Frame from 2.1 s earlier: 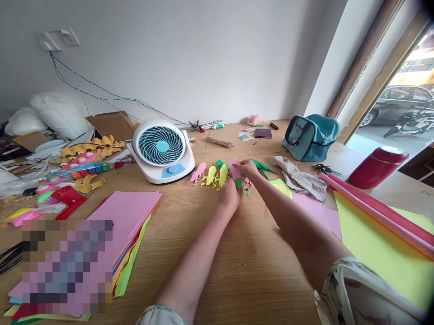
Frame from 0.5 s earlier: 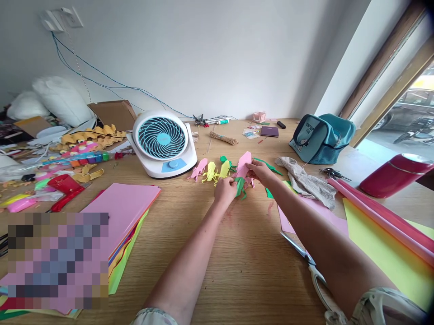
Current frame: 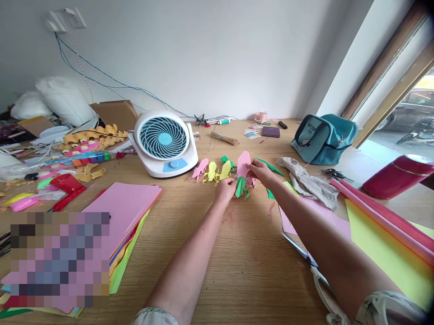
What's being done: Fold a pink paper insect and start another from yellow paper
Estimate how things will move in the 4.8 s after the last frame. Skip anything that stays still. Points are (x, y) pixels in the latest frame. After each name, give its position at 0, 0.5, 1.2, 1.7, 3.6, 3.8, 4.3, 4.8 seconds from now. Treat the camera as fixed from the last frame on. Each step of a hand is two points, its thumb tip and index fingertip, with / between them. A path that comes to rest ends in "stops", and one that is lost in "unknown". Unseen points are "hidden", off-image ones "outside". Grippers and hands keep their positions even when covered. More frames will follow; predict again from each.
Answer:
left hand: (237, 181)/(239, 182) (236, 180)/(238, 181) (235, 183)/(236, 178) (227, 183)/(230, 180) (221, 208)/(226, 216) (222, 212)/(231, 217) (220, 212)/(232, 216) (219, 212)/(235, 219)
right hand: (243, 164)/(246, 167) (238, 167)/(243, 172) (247, 171)/(247, 168) (256, 173)/(252, 172) (215, 221)/(207, 220) (219, 227)/(212, 223) stops

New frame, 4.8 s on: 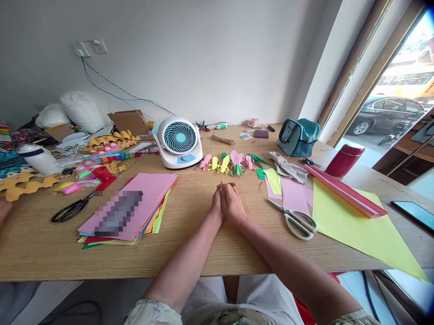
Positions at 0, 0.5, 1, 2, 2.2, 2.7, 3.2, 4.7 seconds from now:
left hand: (223, 180)/(233, 186) (218, 177)/(228, 191) (218, 178)/(228, 192) (221, 180)/(228, 190) (222, 180)/(229, 190) (234, 171)/(235, 170) (241, 176)/(246, 170) (243, 172)/(245, 174)
right hand: (223, 192)/(217, 188) (222, 195)/(214, 188) (221, 196)/(212, 189) (219, 198)/(212, 190) (219, 198)/(211, 191) (248, 170)/(249, 173) (242, 171)/(243, 172) (247, 170)/(246, 171)

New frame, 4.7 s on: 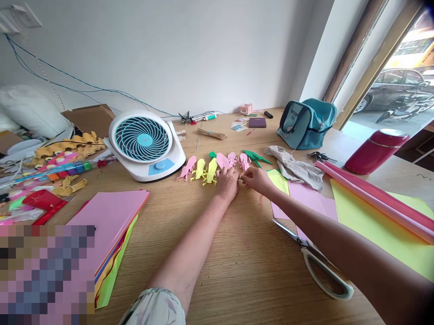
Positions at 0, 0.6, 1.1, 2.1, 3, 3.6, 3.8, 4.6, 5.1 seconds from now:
left hand: (237, 179)/(241, 182) (237, 178)/(239, 180) (237, 177)/(238, 178) (220, 182)/(224, 176) (226, 184)/(221, 184) (223, 183)/(226, 179) stops
right hand: (242, 177)/(242, 179) (242, 177)/(240, 175) (242, 177)/(237, 175) (250, 174)/(245, 174) (244, 174)/(239, 174) (231, 178)/(226, 175) (229, 180)/(224, 177) stops

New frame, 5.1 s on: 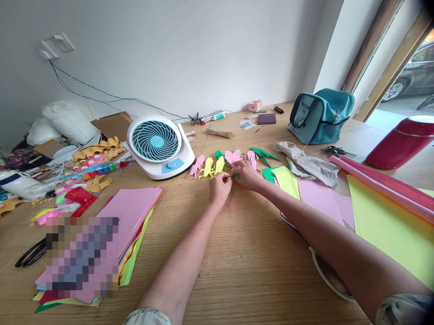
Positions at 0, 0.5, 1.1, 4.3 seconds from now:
left hand: (229, 179)/(232, 179) (227, 181)/(234, 177) (230, 180)/(234, 180) (222, 173)/(221, 165)
right hand: (236, 178)/(230, 177) (236, 179)/(231, 177) (236, 178)/(232, 176) (246, 170)/(244, 170)

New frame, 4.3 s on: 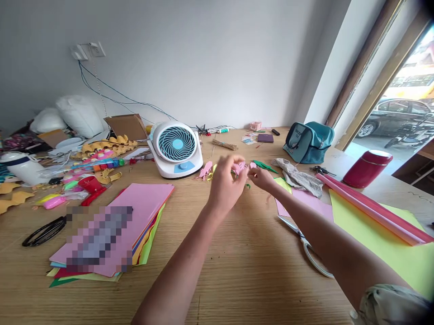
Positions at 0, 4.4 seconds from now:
left hand: (243, 171)/(243, 165) (225, 167)/(226, 168)
right hand: (250, 177)/(248, 177) (262, 179)/(261, 182)

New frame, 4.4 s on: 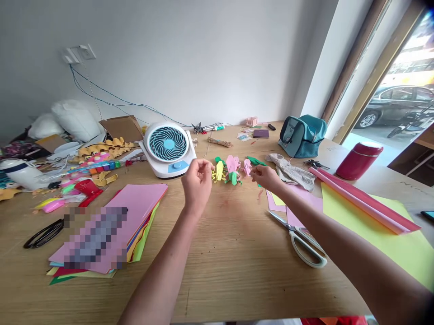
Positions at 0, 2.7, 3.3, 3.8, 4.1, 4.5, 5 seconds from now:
white-handled scissors: (294, 234) hidden (277, 220) (274, 199) (274, 203) (278, 198) (270, 201)
left hand: (209, 166)/(210, 167) (225, 212)/(231, 212) (226, 215)/(232, 213) stops

